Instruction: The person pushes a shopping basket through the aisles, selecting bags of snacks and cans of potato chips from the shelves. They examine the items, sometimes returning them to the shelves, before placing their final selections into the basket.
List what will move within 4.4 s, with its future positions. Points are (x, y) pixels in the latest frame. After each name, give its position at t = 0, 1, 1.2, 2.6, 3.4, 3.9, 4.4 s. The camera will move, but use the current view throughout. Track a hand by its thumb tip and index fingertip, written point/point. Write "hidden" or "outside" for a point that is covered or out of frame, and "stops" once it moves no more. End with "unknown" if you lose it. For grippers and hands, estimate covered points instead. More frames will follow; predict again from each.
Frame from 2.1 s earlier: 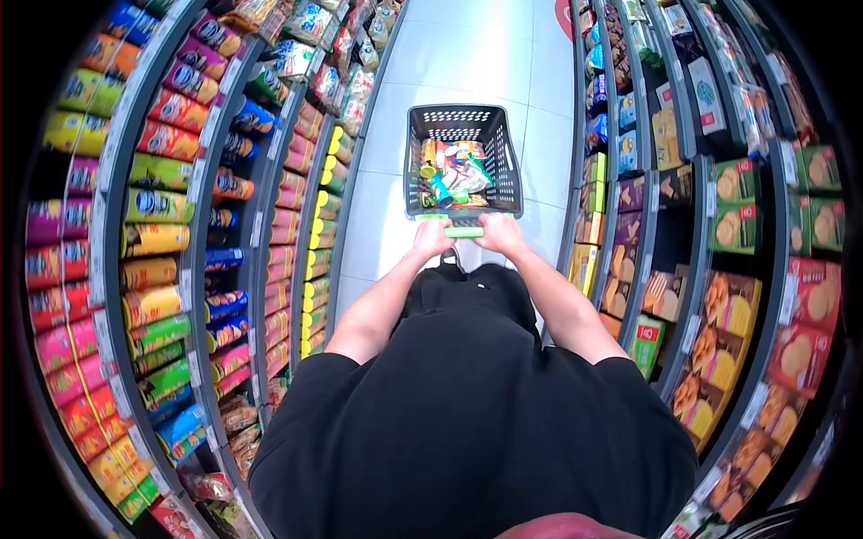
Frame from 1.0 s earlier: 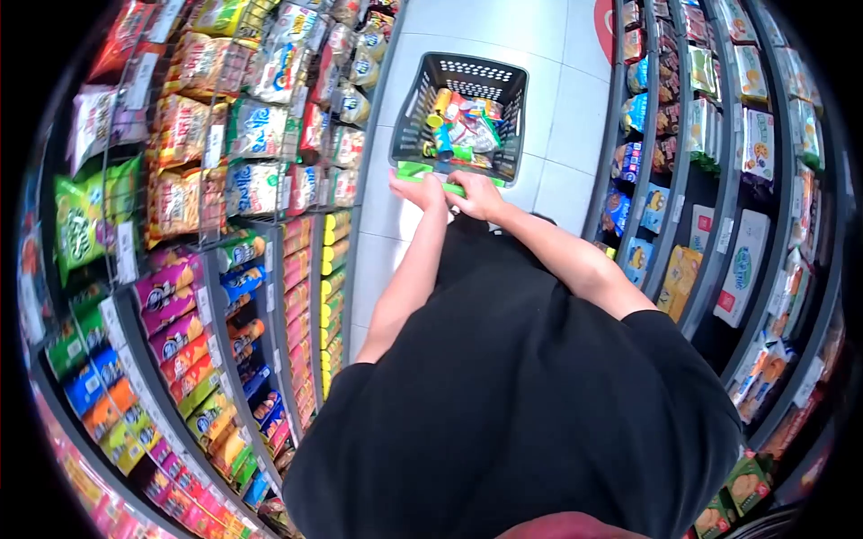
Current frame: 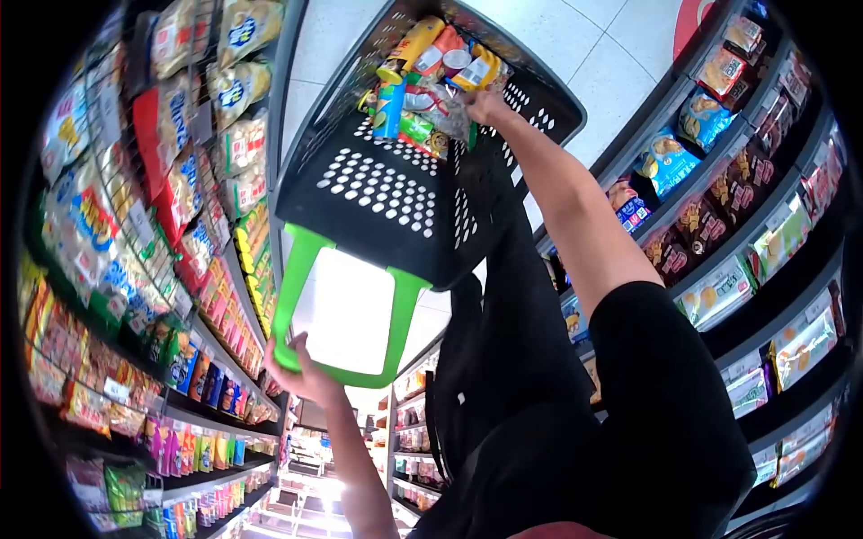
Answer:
black shopping basket with green handle: (418, 155) (422, 96) (419, 97) (433, 89) (431, 81) (437, 91) (409, 162)
green and white snack bag: (442, 108) (454, 218) (350, 522) (147, 315) (159, 264) (159, 282) (148, 312)
left hand: (300, 345)/(274, 338) (324, 323)/(291, 317) (320, 346)/(298, 322) (159, 331)/(149, 328) (157, 279)/(156, 267) (163, 298)/(160, 298) (291, 355)/(279, 330)
right hand: (468, 108)/(466, 103) (455, 301)/(440, 293) (432, 516)/(423, 516) (340, 354)/(339, 343) (343, 339)/(353, 325) (334, 347)/(344, 333) (318, 388)/(305, 364)

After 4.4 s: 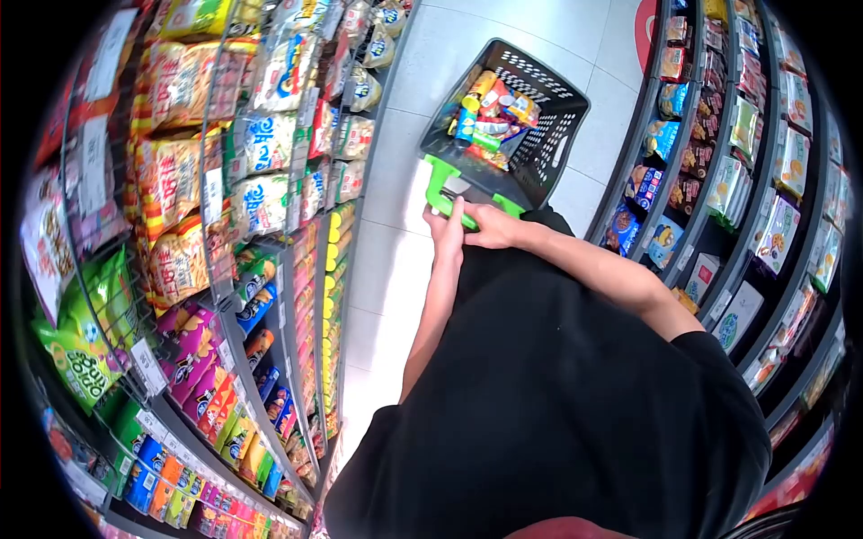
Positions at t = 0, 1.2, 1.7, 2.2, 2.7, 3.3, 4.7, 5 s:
black shopping basket with green handle: (504, 128) (496, 121) (544, 156) stops
blue and yellow snack bag: (522, 110) (512, 113) (504, 130) (489, 127) (468, 168) (462, 176) (606, 243) (669, 195)
red and black snack bag: (495, 97) (495, 97) (495, 97) (495, 97) (495, 97) (492, 114) (679, 267) (717, 185)
left hand: (447, 198)/(426, 199) (418, 246)/(413, 251) (436, 222)/(421, 197) (483, 196)/(469, 195) (495, 205)/(475, 213) (497, 214)/(484, 220) (597, 283)/(571, 216) (684, 226)/(650, 177)
right hand: (467, 235)/(456, 213) (517, 139)/(517, 137) (519, 157)/(519, 156) (472, 138)/(464, 142) (462, 150)/(462, 153) (477, 131)/(483, 121) (703, 283)/(660, 217) (728, 189)/(711, 159)

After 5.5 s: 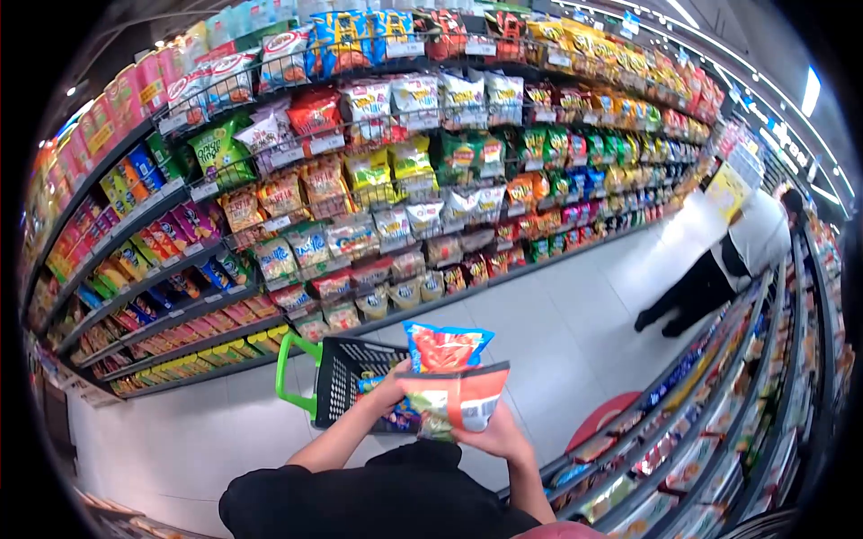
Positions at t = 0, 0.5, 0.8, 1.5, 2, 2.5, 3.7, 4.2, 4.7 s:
blue and yellow snack bag: (445, 350) (474, 223) (444, 49) (401, 15) (400, 20) (409, 2) (397, 38) hidden hidden
red and black snack bag: (456, 400) (563, 286) (571, 212) (501, 11) (456, 7) (452, 30) (448, 43) hidden hidden
left hand: (436, 383)/(437, 364) (469, 224)/(458, 215) (440, 48)/(420, 37) (403, 8)/outside (402, 11)/(376, 0) (408, 2)/outside (428, 154)/(412, 149) (471, 392)/(476, 393) (479, 388)/(479, 389)
right hand: (456, 428)/(470, 386) (551, 300)/(562, 273) (561, 217)/(574, 198) (515, 22)/(517, 19) (470, 15)/(468, 15) (475, 23)/(471, 21) (388, 24)/(383, 7) (386, 58)/(379, 51) (466, 325)/(462, 328)

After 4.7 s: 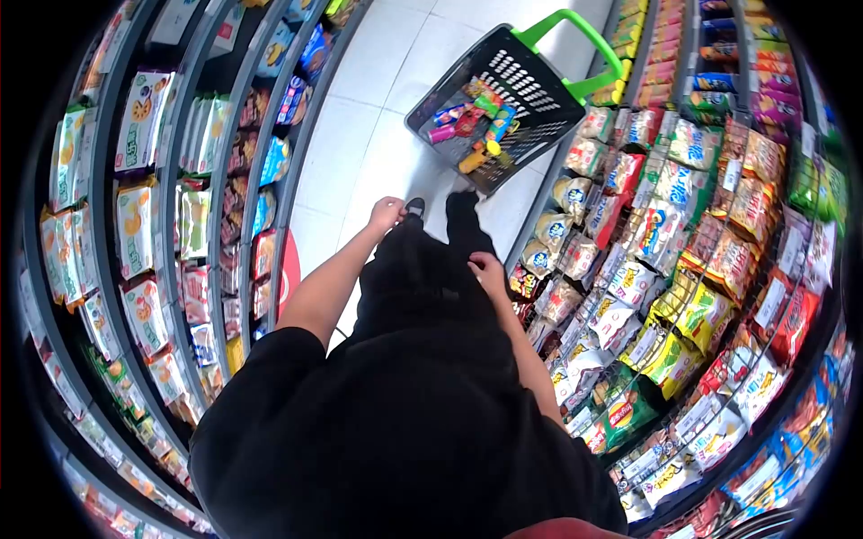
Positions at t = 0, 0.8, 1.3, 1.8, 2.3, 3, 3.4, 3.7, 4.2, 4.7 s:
blue Lay's chip can: (500, 124) (500, 124) (483, 133) (474, 123) (466, 143) (418, 93) (477, 99) (448, 42) outside hidden
green Lay's chip can: (487, 104) (487, 104) (487, 104) (487, 104) (493, 109) (600, 88) (598, 107) (524, 41) hidden outside
left hand: (400, 205)/(401, 204) (425, 130)/(404, 133) (430, 131)/(411, 132) (480, 102)/(463, 102) (472, 121)/(467, 126) (423, 72)/(439, 84) (488, 79)/(500, 104) (447, 26)/(456, 38) outside unknown
right hand: (475, 254)/(476, 246) (497, 126)/(503, 119) (484, 123)/(499, 119) (504, 115)/(501, 124) (489, 127)/(494, 132) (614, 73)/(589, 57) (599, 141)/(558, 118) (491, 66)/(510, 47) outside unknown

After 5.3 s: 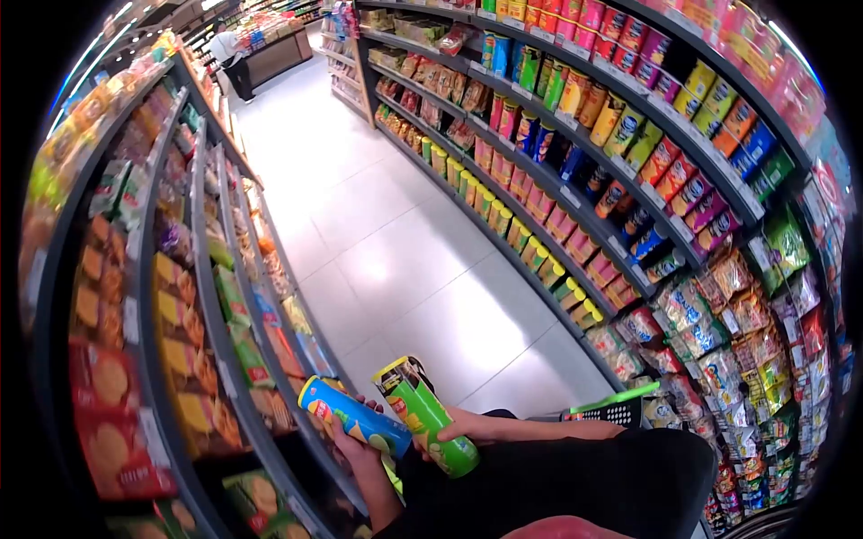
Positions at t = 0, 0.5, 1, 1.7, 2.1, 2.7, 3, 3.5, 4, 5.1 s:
blue Lay's chip can: (355, 418) (370, 167) (466, 75) (505, 54) (510, 59) (515, 66) stops
green Lay's chip can: (426, 416) (503, 170) (520, 129) (511, 125) (494, 108) (508, 108) (524, 93) (523, 78) (526, 102) (543, 80)
left hand: (329, 412)/(343, 390) (376, 171)/(370, 156) (469, 76)/(462, 65) (513, 62)/(511, 48) (514, 63)/(512, 55) (506, 75)/(504, 63) (497, 94)/(510, 95) (498, 85)/(517, 75) (490, 106)/(500, 105) (481, 151)/(488, 154)
right hand: (440, 434)/(412, 422) (487, 189)/(504, 167) (517, 132)/(519, 136) (514, 129)/(514, 137) (494, 111)/(499, 119) (510, 108)/(516, 112) (519, 85)/(536, 92) (504, 69)/(527, 74) (508, 87)/(526, 91) (561, 210)/(568, 216)

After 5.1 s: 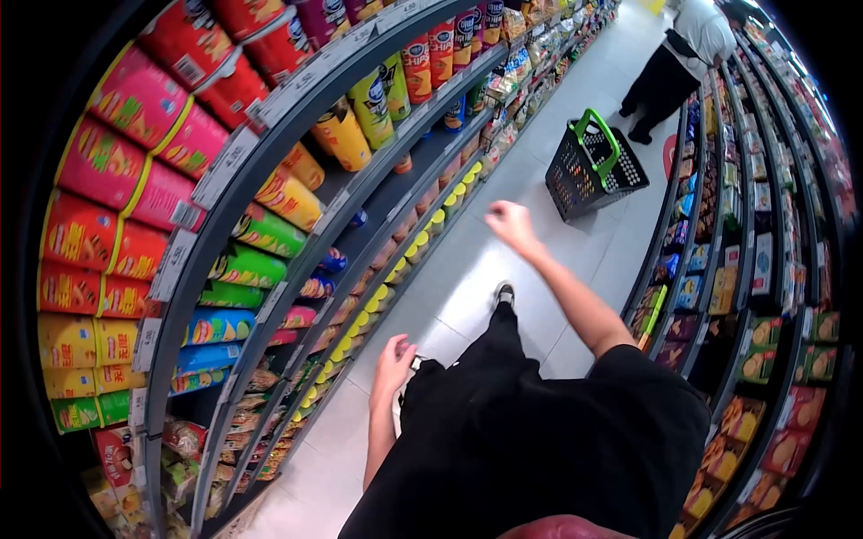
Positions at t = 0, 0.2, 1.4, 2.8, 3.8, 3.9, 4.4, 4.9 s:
black shopping basket with green handle: (595, 168) (595, 168) (474, 263) (450, 291) (467, 259) (490, 255) stops
yellow chip can: hidden hidden (465, 266) (457, 269) (487, 271) (490, 282) (475, 322) (481, 304)
left hand: (413, 348)/(406, 336) (401, 373)/(399, 371) (435, 400)/(428, 395) (392, 365)/(401, 371) (418, 322)/(401, 317) (441, 318)/(429, 308) (496, 347)/(470, 313) (515, 354)/(494, 315)
right hand: (489, 217)/(493, 208) (577, 173)/(585, 161) (471, 331)/(478, 325) (449, 285)/(464, 283) (482, 274)/(476, 243) (482, 276)/(467, 243) (464, 288)/(443, 257) (479, 260)/(459, 231)

